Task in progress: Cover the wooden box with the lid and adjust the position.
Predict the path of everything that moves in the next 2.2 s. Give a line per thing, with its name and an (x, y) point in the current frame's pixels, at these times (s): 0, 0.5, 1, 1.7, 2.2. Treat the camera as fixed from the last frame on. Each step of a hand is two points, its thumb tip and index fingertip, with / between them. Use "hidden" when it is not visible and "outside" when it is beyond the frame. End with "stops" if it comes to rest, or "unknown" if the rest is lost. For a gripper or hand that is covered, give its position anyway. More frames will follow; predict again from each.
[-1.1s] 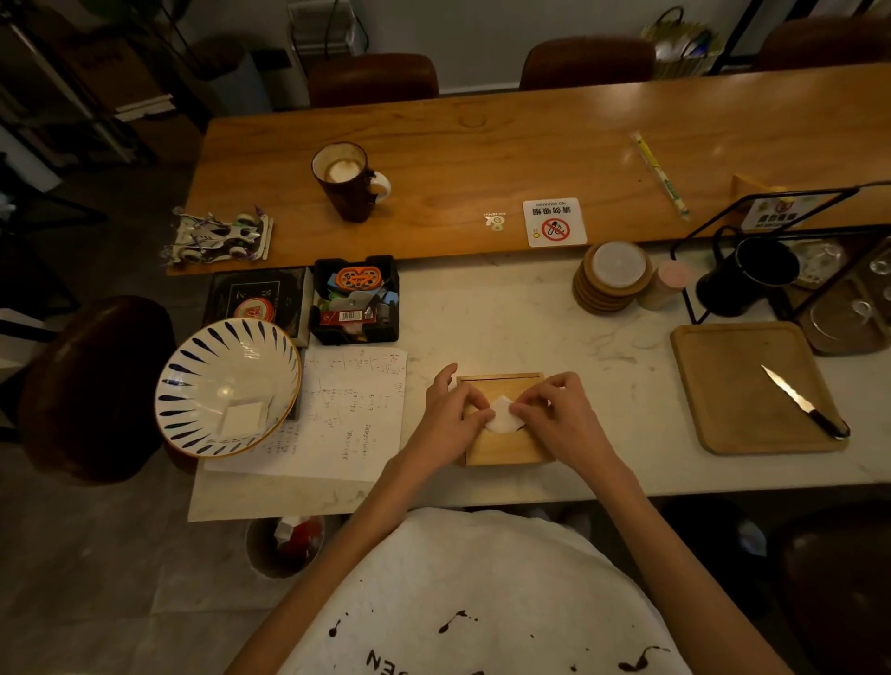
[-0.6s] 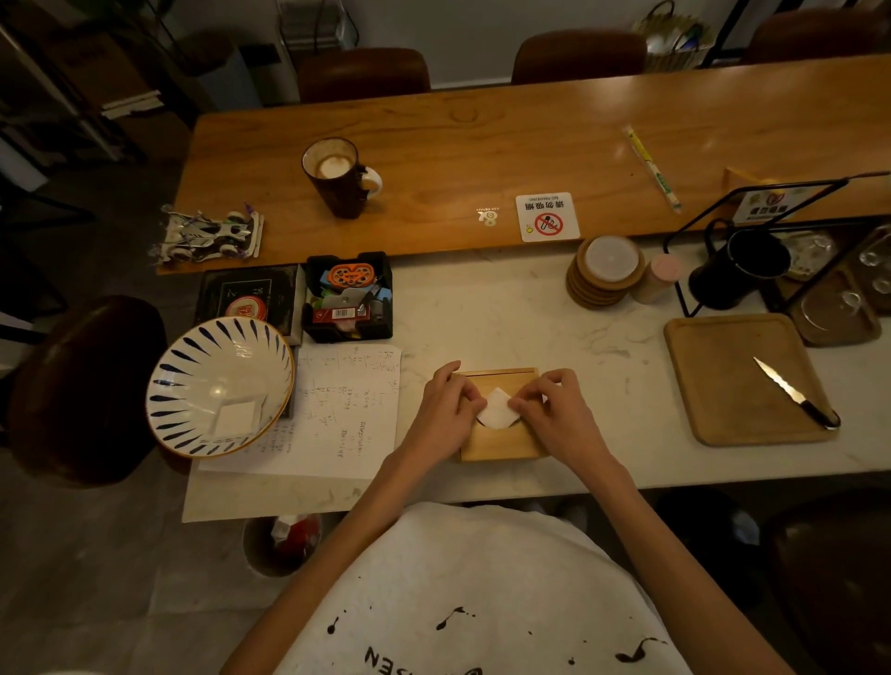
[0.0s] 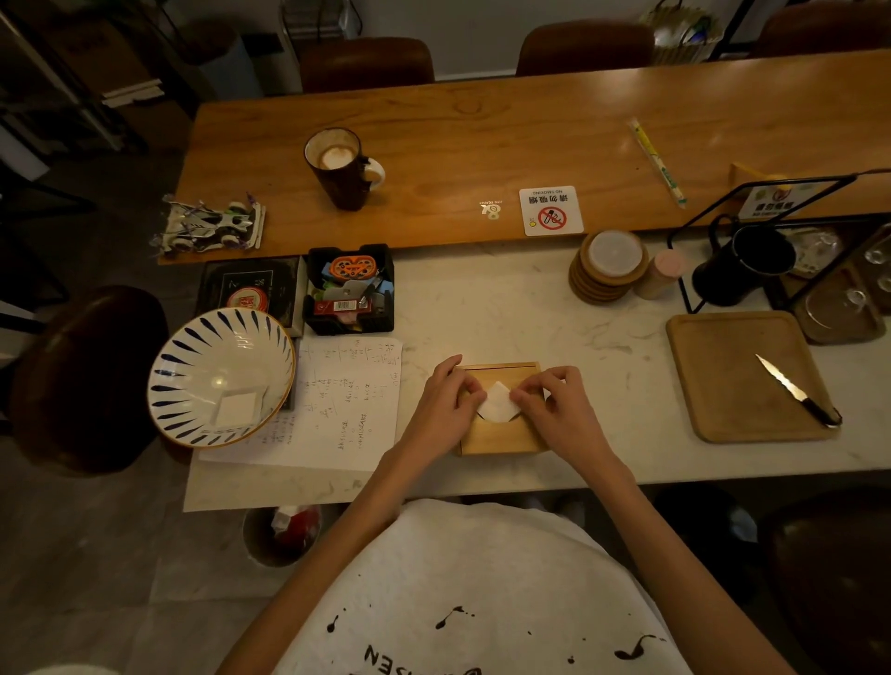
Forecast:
square wooden tissue box with lid and white tissue: (501, 408) (500, 408) (501, 355) (485, 267) (484, 264)
left hand: (481, 393)/(480, 393) (463, 387)/(452, 377) (495, 389)/(465, 331) (478, 290)/(453, 248) (476, 284)/(450, 245)
right hand: (515, 393)/(518, 392) (548, 385)/(526, 377) (543, 340)/(530, 327) (513, 260)/(513, 241) (510, 255)/(515, 239)

